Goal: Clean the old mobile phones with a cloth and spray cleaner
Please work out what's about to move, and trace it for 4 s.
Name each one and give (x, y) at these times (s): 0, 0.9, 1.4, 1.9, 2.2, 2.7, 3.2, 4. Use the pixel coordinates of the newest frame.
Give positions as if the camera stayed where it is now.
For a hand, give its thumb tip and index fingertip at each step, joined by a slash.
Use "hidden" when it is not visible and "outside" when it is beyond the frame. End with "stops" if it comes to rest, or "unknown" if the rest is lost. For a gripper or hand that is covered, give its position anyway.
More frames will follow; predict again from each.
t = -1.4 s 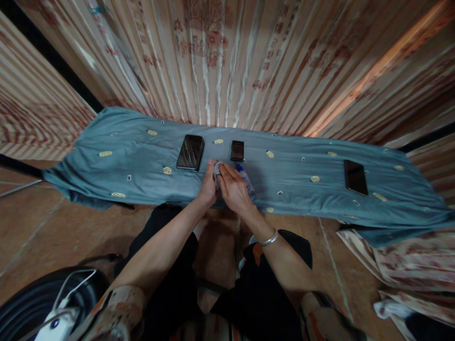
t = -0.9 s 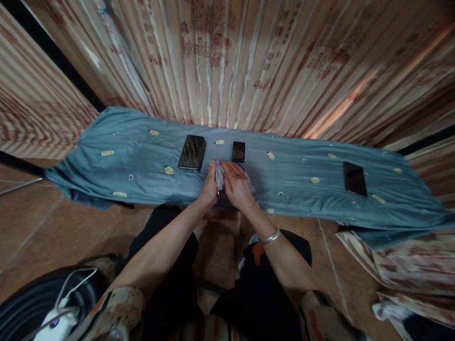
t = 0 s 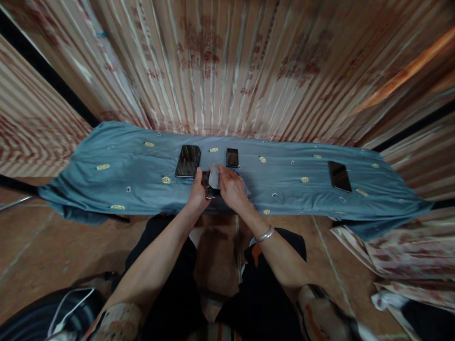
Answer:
black flip phone with rose-gold edges: (209, 184) (190, 178) (191, 177) (195, 174) (194, 176) (198, 174) (198, 175) (223, 187)
small white cleaning cloth: (215, 176) (199, 188) (198, 189) (193, 187) (197, 187) (198, 186) (205, 179) (230, 162)
left hand: (200, 168)/(216, 166) (178, 168)/(200, 164) (180, 168)/(203, 164) (182, 170)/(204, 167) (182, 168)/(204, 165) (186, 168)/(203, 167) (190, 167)/(205, 167) (216, 177)/(229, 181)
right hand: (222, 177)/(217, 166) (205, 191)/(201, 182) (206, 190)/(201, 183) (202, 192)/(195, 185) (206, 189)/(199, 183) (206, 189)/(199, 183) (215, 183)/(206, 173) (236, 166)/(229, 156)

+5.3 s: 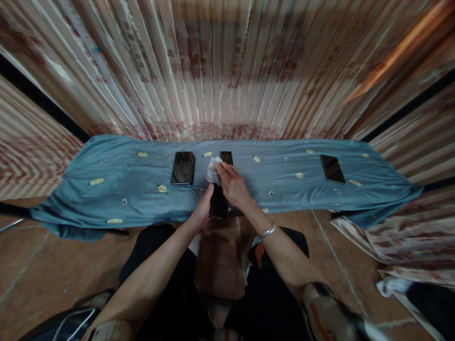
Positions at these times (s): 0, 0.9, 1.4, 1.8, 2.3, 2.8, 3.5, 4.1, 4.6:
black flip phone with rose-gold edges: (218, 196) (215, 195) (214, 191) (211, 189) (215, 196) (215, 189) (209, 183) stops
small white cleaning cloth: (214, 170) (212, 170) (214, 171) (205, 179) (213, 168) (220, 169) (215, 178) (213, 180) (208, 178)
left hand: (213, 184)/(223, 183) (211, 183)/(221, 179) (207, 180)/(218, 179) (203, 181)/(213, 176) (211, 182)/(220, 180) (207, 180)/(222, 182) (201, 177)/(213, 172) (199, 173)/(212, 169) (198, 173)/(211, 169)
right hand: (222, 178)/(212, 165) (222, 181)/(210, 167) (222, 182)/(211, 167) (211, 188)/(200, 182) (216, 182)/(206, 171) (227, 179)/(220, 164) (221, 184)/(212, 175) (216, 187)/(209, 180) (213, 187)/(204, 178)

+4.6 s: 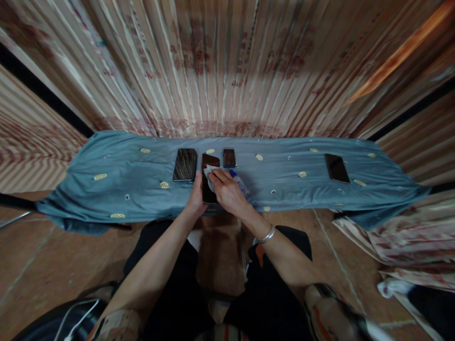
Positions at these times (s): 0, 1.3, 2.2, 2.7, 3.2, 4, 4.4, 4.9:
small white cleaning cloth: (210, 175) (214, 194) (203, 193) (207, 189) (202, 187) (203, 191) (202, 195) (209, 192)
left hand: (200, 170)/(214, 166) (187, 168)/(208, 166) (188, 167)/(213, 169) (198, 168)/(216, 176) (192, 168)/(210, 178) (190, 168)/(212, 172) (188, 168)/(213, 170) (183, 169)/(207, 167)
right hand: (215, 184)/(206, 175) (221, 198)/(208, 191) (207, 199)/(196, 196) (211, 191)/(201, 184) (208, 193)/(197, 187) (207, 196)/(196, 192) (203, 200)/(195, 195) (211, 197)/(204, 192)

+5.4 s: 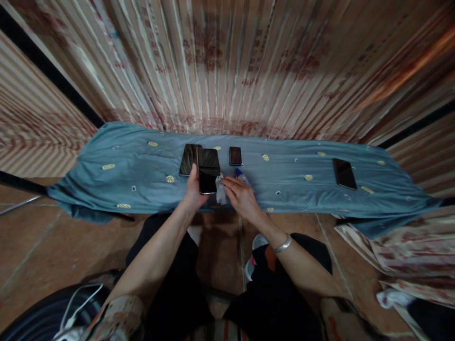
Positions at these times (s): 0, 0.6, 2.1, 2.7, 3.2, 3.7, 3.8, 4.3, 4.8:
black flip phone with rose-gold edges: (208, 171) (216, 174) (229, 191) (224, 190) (218, 179) (214, 171) (213, 170) (215, 169) (214, 173)
small white cleaning cloth: (220, 189) (225, 183) (236, 163) (229, 160) (218, 171) (208, 184) (207, 185) (207, 181) (211, 182)
left hand: (195, 163)/(214, 163) (206, 167)/(222, 168) (221, 177)/(238, 184) (216, 175)/(232, 177) (207, 171)/(226, 174) unknown
right hand: (225, 187)/(217, 181) (229, 181)/(222, 175) (241, 171)/(232, 163) (230, 177)/(220, 166) (217, 188)/(206, 181) (210, 196)/(199, 192) (209, 196)/(198, 191) (211, 195)/(199, 185) (217, 188)/(208, 177)

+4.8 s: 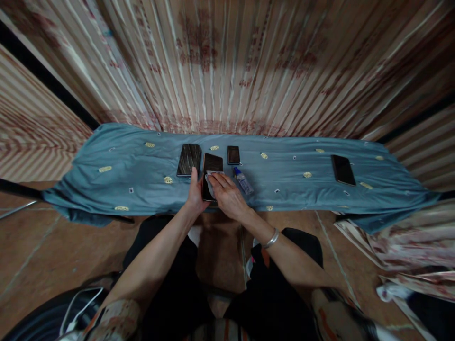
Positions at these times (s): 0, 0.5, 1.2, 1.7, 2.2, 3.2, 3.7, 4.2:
black flip phone with rose-gold edges: (212, 172) (205, 173) (211, 172) (217, 186) (219, 191) (216, 183) (208, 177) (205, 172)
small white cleaning cloth: (210, 182) (209, 184) (204, 181) (214, 170) (218, 166) (223, 167) (213, 175) (210, 181)
left hand: (195, 168)/(217, 169) (185, 165)/(210, 165) (195, 166)/(217, 168) (207, 172)/(224, 171) (212, 175)/(228, 174) (202, 170)/(222, 172) (194, 168)/(213, 168) (188, 164)/(210, 166)
right hand: (215, 188)/(206, 177) (215, 192)/(204, 184) (211, 192)/(198, 182) (219, 181)/(209, 171) (224, 177)/(214, 165) (228, 175)/(218, 166) (220, 183)/(208, 176) (217, 191)/(204, 183)

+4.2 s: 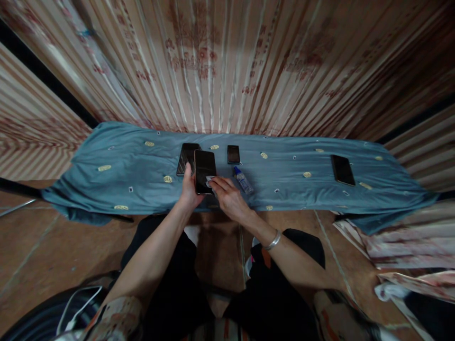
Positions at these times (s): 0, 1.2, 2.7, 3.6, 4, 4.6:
black flip phone with rose-gold edges: (205, 171) (199, 170) (215, 183) (207, 187) (204, 184) (203, 183)
small white cleaning cloth: (210, 181) (206, 181) (234, 172) (221, 178) (218, 182) (202, 190)
left hand: (188, 164)/(210, 165) (183, 163)/(206, 163) (204, 177)/(222, 179) (194, 174)/(209, 171) (188, 171)/(206, 171) (193, 171)/(211, 172)
right hand: (217, 190)/(204, 183) (209, 190)/(201, 184) (234, 163)/(234, 165) (223, 177)/(218, 174) (220, 181)/(214, 179) (208, 194)/(196, 185)

